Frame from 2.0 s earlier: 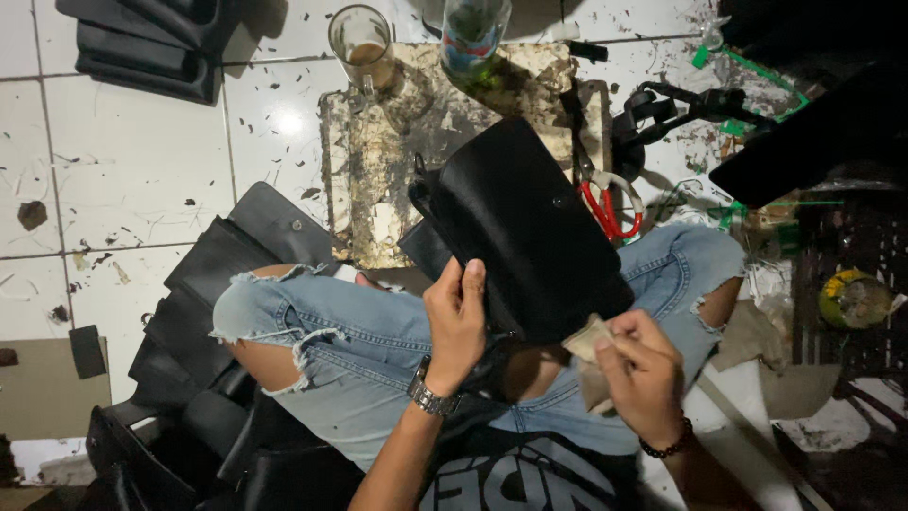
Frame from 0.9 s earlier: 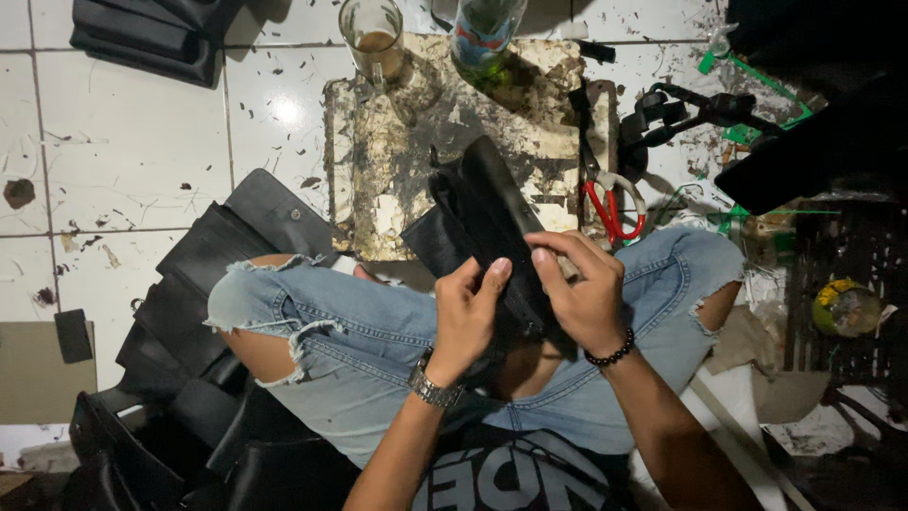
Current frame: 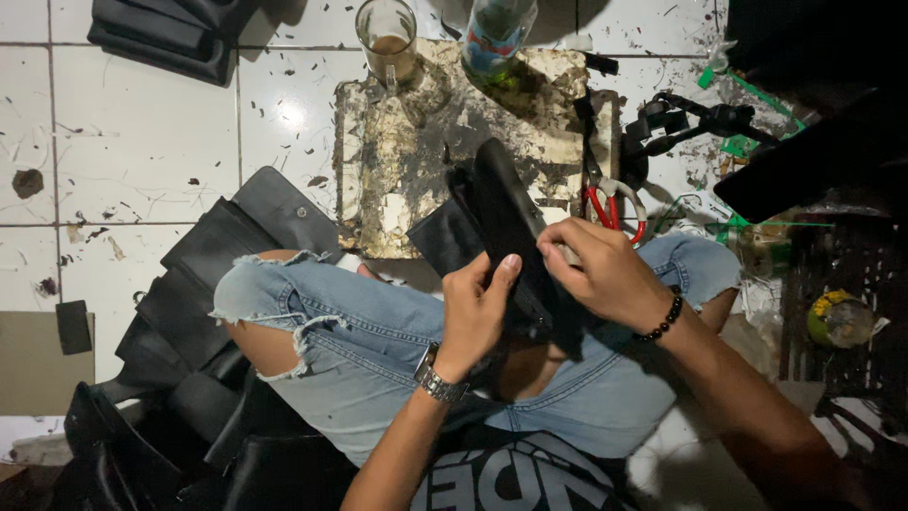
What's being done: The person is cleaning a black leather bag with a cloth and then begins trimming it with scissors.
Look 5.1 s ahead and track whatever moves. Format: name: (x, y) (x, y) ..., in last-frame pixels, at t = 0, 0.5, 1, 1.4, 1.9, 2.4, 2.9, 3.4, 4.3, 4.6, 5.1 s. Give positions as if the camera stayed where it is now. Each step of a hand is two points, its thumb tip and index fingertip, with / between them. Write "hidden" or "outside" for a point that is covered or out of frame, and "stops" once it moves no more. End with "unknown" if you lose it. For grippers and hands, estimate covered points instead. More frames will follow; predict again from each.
black leather clutch bag: (494, 230) (517, 227) (526, 231) (531, 229) (523, 235) (526, 234) (499, 231) (503, 263) (454, 263) (465, 275) (538, 284)
beige cleaning cloth: (565, 253) (588, 261) (636, 285) (631, 294) (641, 292) (490, 203) (578, 267) (468, 195) (561, 314) (581, 335) hidden
left hand: (511, 269)/(512, 294) (512, 267)/(511, 293) (508, 270)/(513, 285) (508, 269)/(512, 287) (491, 271)/(503, 278) (468, 282)/(472, 257) (485, 277)/(466, 245) (472, 290)/(467, 259) (397, 304)/(395, 271) (388, 317)/(394, 288) (499, 326)/(470, 298)
right hand: (548, 256)/(547, 255) (593, 233)/(582, 244) (647, 261)/(635, 260) (644, 278)/(637, 271) (647, 300)/(651, 281) (471, 272)/(471, 199) (556, 320)/(553, 278) (470, 255)/(477, 258) (567, 367)/(569, 334) (585, 315)/(563, 287) (580, 289)/(560, 263)

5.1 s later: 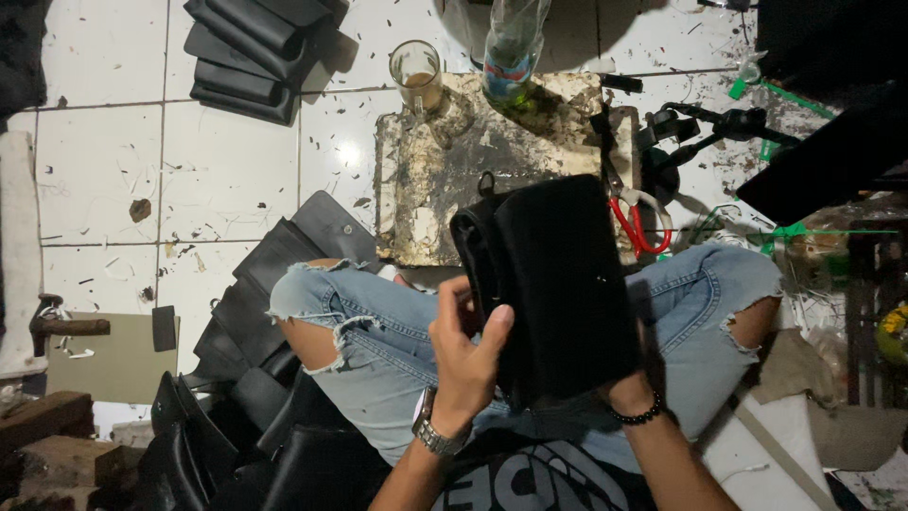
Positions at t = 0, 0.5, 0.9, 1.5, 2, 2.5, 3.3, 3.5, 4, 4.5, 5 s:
black leather clutch bag: (550, 287) (554, 289) (572, 267) (520, 220) (487, 223) (519, 227) (512, 223) (491, 219) (510, 218) (520, 220) (517, 223)
left hand: (506, 319)/(481, 295) (408, 289)/(444, 307) (415, 286)/(420, 263) (410, 275)/(413, 255) (416, 249)/(417, 222) (492, 258)/(499, 221) (531, 276)/(516, 221) (519, 275)/(517, 224) (521, 265)/(522, 222) (528, 270)/(527, 224) (528, 272)/(529, 225)
right hand: (597, 295)/(578, 271) (617, 309)/(596, 292) (614, 283)/(589, 266) (653, 248)/(611, 223) (549, 264)/(554, 253) (593, 261)/(582, 232) (561, 272)/(569, 239) (530, 265)/(545, 220) (555, 297)/(561, 282) (538, 295)/(544, 297) (554, 190)/(562, 191)

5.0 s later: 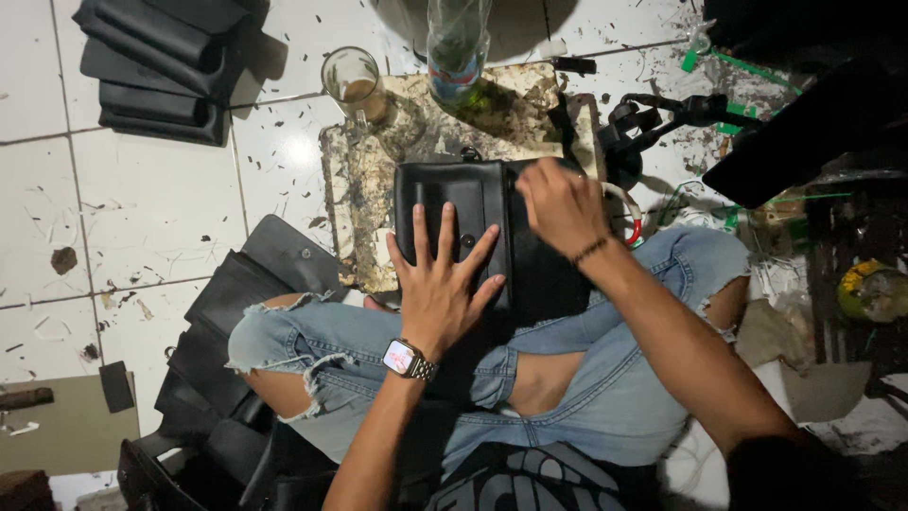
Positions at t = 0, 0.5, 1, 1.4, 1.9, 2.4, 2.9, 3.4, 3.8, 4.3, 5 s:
black leather clutch bag: (485, 234) (487, 235) (459, 234) (481, 237) (486, 237) (484, 239) (458, 237) (454, 230) (449, 224) (448, 225) (478, 284)
left hand: (503, 287)/(499, 237) (506, 285)/(492, 230) (503, 279)/(488, 227) (502, 279)/(475, 223) (505, 280)/(475, 223) (503, 281)/(474, 223) (500, 281)/(473, 225) (450, 274)/(432, 223) (450, 283)/(426, 225) (439, 262)/(408, 219) (467, 296)/(454, 267)
right hand: (520, 194)/(529, 194) (562, 257)/(582, 248) (528, 297)/(530, 259) (556, 274)/(570, 233) (512, 177)/(507, 145) (562, 220)/(565, 214) (514, 272)/(510, 229) (491, 255)/(495, 218) (461, 262)/(467, 226) (471, 287)/(477, 233) (525, 313)/(537, 288)

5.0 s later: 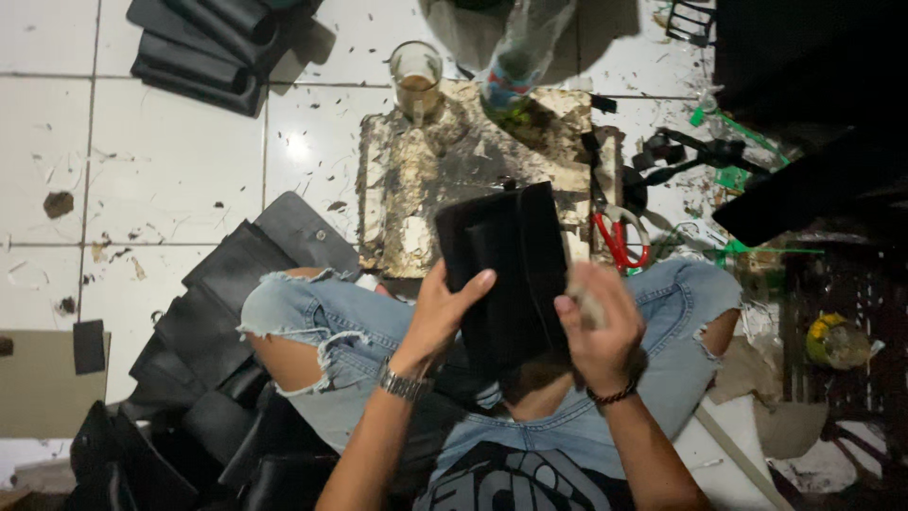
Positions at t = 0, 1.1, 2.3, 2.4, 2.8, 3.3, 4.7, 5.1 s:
black leather clutch bag: (505, 277) (495, 309) (481, 302) (529, 307) (494, 320) (497, 297) (541, 281) (541, 279)
beige cleaning cloth: (586, 307) (527, 323) hidden hidden hidden (561, 295) hidden hidden
left hand: (495, 286)/(481, 260) (407, 332)/(438, 295) (403, 333)/(434, 283) (407, 333)/(404, 284) (375, 271)/(445, 250) (413, 267)/(436, 260) (471, 269)/(429, 211) (459, 271)/(429, 216)
right hand: (556, 305)/(566, 284) (526, 389)/(546, 322) (573, 358)/(565, 306) (625, 352)/(588, 327) (569, 320)/(561, 311) (455, 373)/(475, 289) (609, 265)/(618, 217) (613, 267)/(622, 211)

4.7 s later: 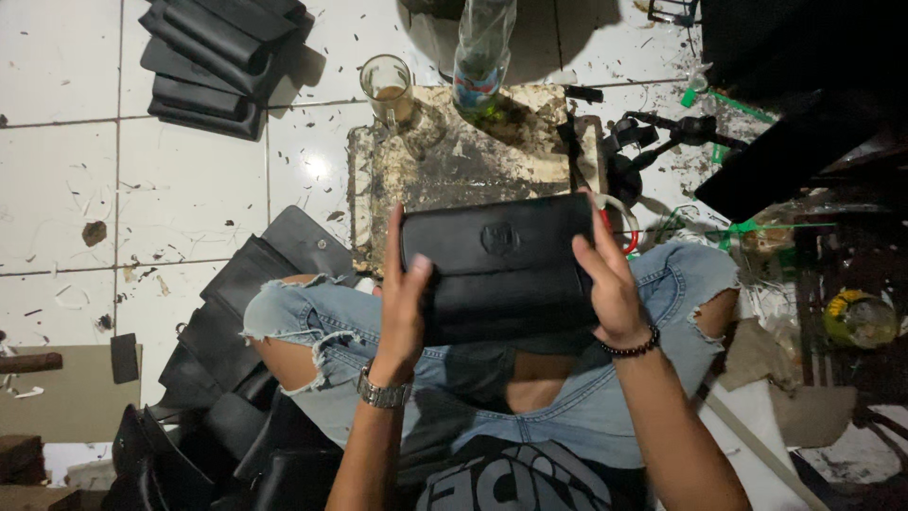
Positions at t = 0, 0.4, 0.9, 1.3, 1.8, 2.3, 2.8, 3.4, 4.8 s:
black leather clutch bag: (499, 270) (500, 267) (503, 267) (490, 297) (451, 326) outside (174, 19) stops
black leather clutch bag: hidden hidden hidden hidden outside outside outside outside (13, 281)
beige cleaning cloth: hidden hidden hidden hidden hidden hidden hidden (502, 326) (544, 326)
left hand: (432, 262)/(395, 212) (425, 266)/(396, 216) (432, 273)/(391, 220) (415, 299)/(366, 242) (251, 338)/(280, 280) (239, 333)/(242, 322) (248, 327)/(251, 319) (189, 415)/(131, 426) (15, 328)/outside
right hand: (578, 252)/(587, 204) (579, 252)/(590, 198) (581, 253)/(596, 202) (538, 308)/(538, 266) (490, 348)/(486, 314) (145, 22)/(166, 45) (314, 266)/(310, 257) (505, 321)/(500, 314) (528, 324)/(520, 314)

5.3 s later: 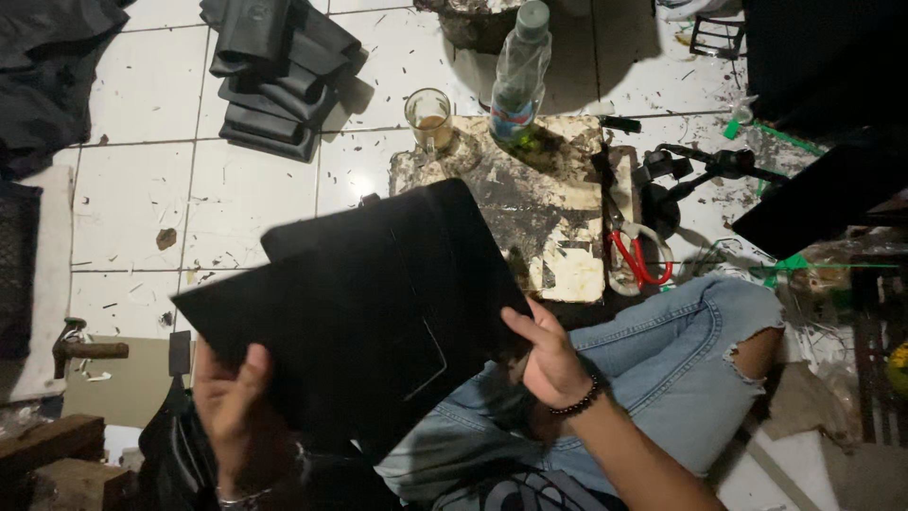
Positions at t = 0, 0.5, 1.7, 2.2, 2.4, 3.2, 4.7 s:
black leather clutch bag: (362, 312) (481, 286) (496, 296) (482, 304) (481, 312) (475, 294) (471, 259)
beige cleaning cloth: hidden hidden (565, 291) (558, 259) (571, 265) (613, 280) (569, 194)
left hand: (260, 360)/(229, 308) (404, 376)/(391, 356) (471, 329)/(463, 301) (448, 315)/(433, 295) (438, 297)/(419, 289) (427, 284)/(408, 274) (529, 258)/(518, 248)
right hand: (514, 320)/(511, 299) (597, 248)/(589, 262) (578, 293)/(568, 282) (571, 240)/(562, 225) (571, 271)/(573, 244) (632, 282)/(632, 260) (633, 270)/(645, 235)

